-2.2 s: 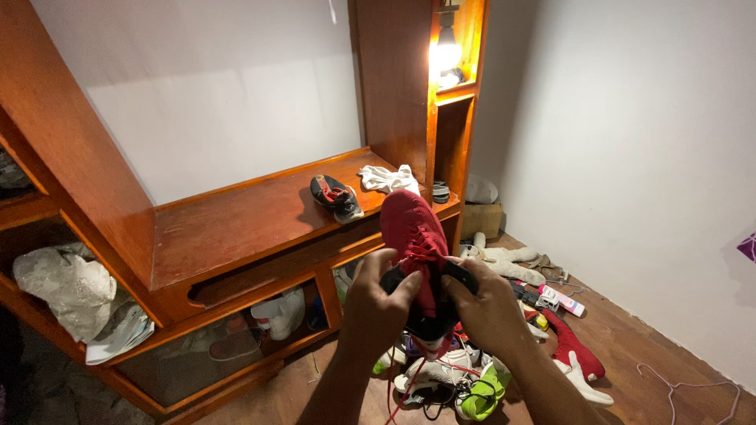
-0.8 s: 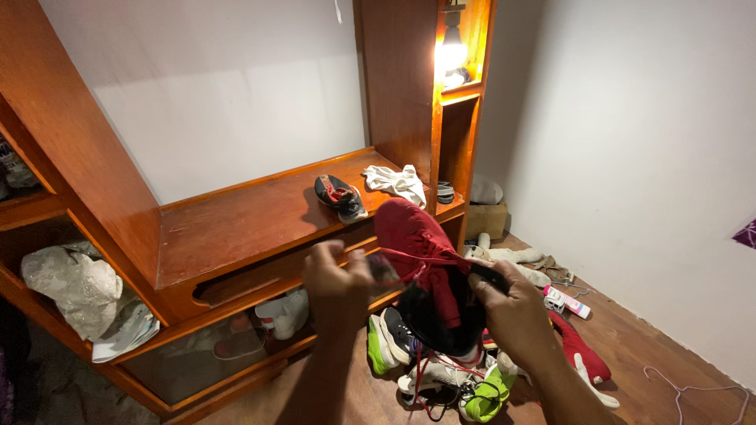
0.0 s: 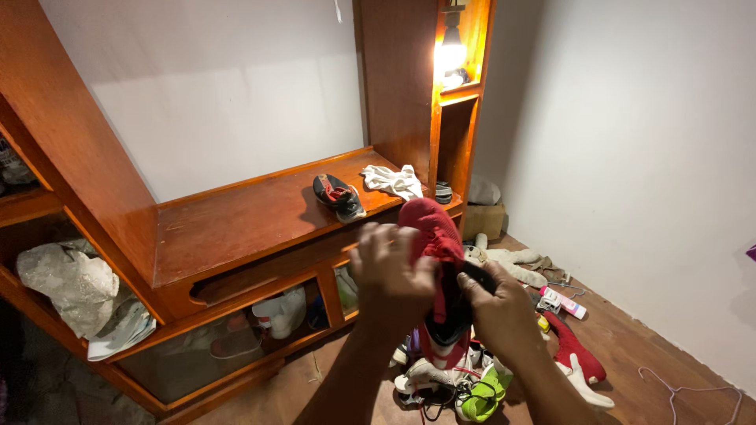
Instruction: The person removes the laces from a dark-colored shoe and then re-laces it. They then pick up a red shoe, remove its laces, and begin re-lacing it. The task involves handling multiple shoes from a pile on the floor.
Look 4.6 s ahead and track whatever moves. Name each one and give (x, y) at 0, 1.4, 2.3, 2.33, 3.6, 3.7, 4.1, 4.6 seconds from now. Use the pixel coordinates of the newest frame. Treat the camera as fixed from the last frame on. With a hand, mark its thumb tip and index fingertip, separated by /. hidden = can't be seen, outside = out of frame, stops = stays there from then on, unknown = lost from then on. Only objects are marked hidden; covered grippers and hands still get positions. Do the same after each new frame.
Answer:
red shoelace: (436, 250) (418, 258) (445, 265) (445, 265) (437, 254) (435, 256) (439, 264) (422, 270)
left hand: (426, 258)/(408, 232) (375, 255)/(370, 256) (459, 274)/(443, 272) (457, 276)/(444, 276) (405, 278)/(411, 273) (407, 282)/(411, 276) (379, 275)/(387, 274) (395, 281)/(397, 276)
right hand: (464, 278)/(466, 278) (474, 279)/(469, 283) (461, 285)/(461, 283) (463, 286)/(461, 283) (462, 291)/(469, 277) (450, 289)/(453, 264) (507, 264)/(504, 268) (425, 284)/(428, 277)

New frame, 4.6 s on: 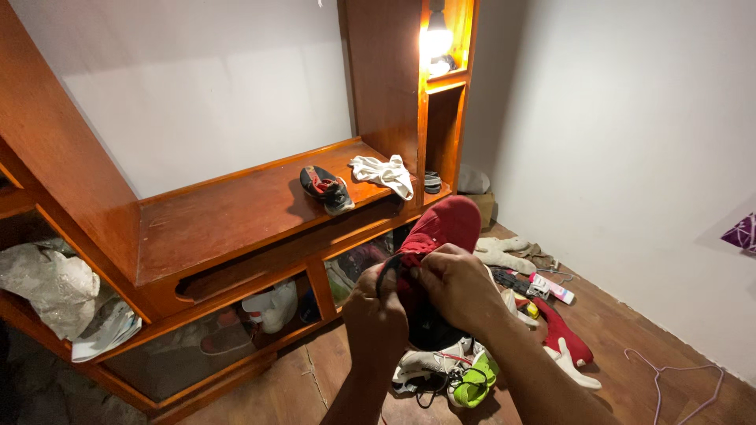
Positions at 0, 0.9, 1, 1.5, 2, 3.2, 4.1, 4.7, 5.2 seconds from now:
red sneaker with black lining: (435, 269) (414, 255) (413, 254) (413, 266) (440, 271) (445, 276) (445, 276) (457, 265) (458, 261)
red shoelace: (417, 259) (430, 235) (415, 237) (410, 248) (436, 259) (438, 251) (447, 248) (440, 247) (433, 241)
left hand: (389, 270)/(391, 265) (369, 260)/(371, 255) (371, 260)/(373, 255) (368, 272)/(367, 265) (398, 285)/(389, 263) (401, 246)/(408, 241) (421, 253)/(409, 236) (391, 234)/(382, 214) (366, 220)/(363, 218)
right hand: (420, 273)/(423, 265) (530, 237)/(523, 242) (520, 253)/(534, 239) (508, 236)/(500, 239) (463, 240)/(439, 237) (480, 229)/(447, 228) (478, 230)/(449, 228) (496, 225)/(470, 220) (498, 219)/(471, 217)

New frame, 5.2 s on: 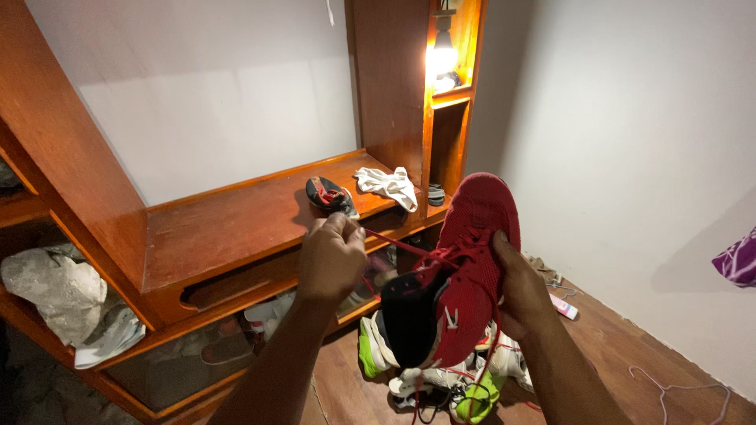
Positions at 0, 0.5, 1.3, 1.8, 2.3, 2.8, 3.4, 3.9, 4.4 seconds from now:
red sneaker with black lining: (461, 274) (468, 267) (460, 271) (477, 267) (461, 270) (464, 271) (436, 291) (438, 291) (428, 289)
red shoelace: (437, 254) (435, 248) (457, 248) (448, 252) (460, 247) (462, 249) (432, 261) (432, 261) (425, 260)
left hand: (371, 232)/(369, 230) (359, 234)/(358, 225) (428, 261)/(418, 235) (336, 225)/(339, 225) (413, 244)/(406, 249) (439, 266)/(425, 275) (427, 262)/(418, 270) (431, 265)/(421, 270) (422, 258)/(411, 263)
right hand: (501, 233)/(474, 231) (507, 228)/(479, 226) (494, 231)/(465, 229) (523, 232)/(495, 228) (500, 231)/(473, 229) (502, 232)/(472, 230) (439, 273)/(446, 263) (442, 273)/(451, 272) (468, 251)/(471, 233)

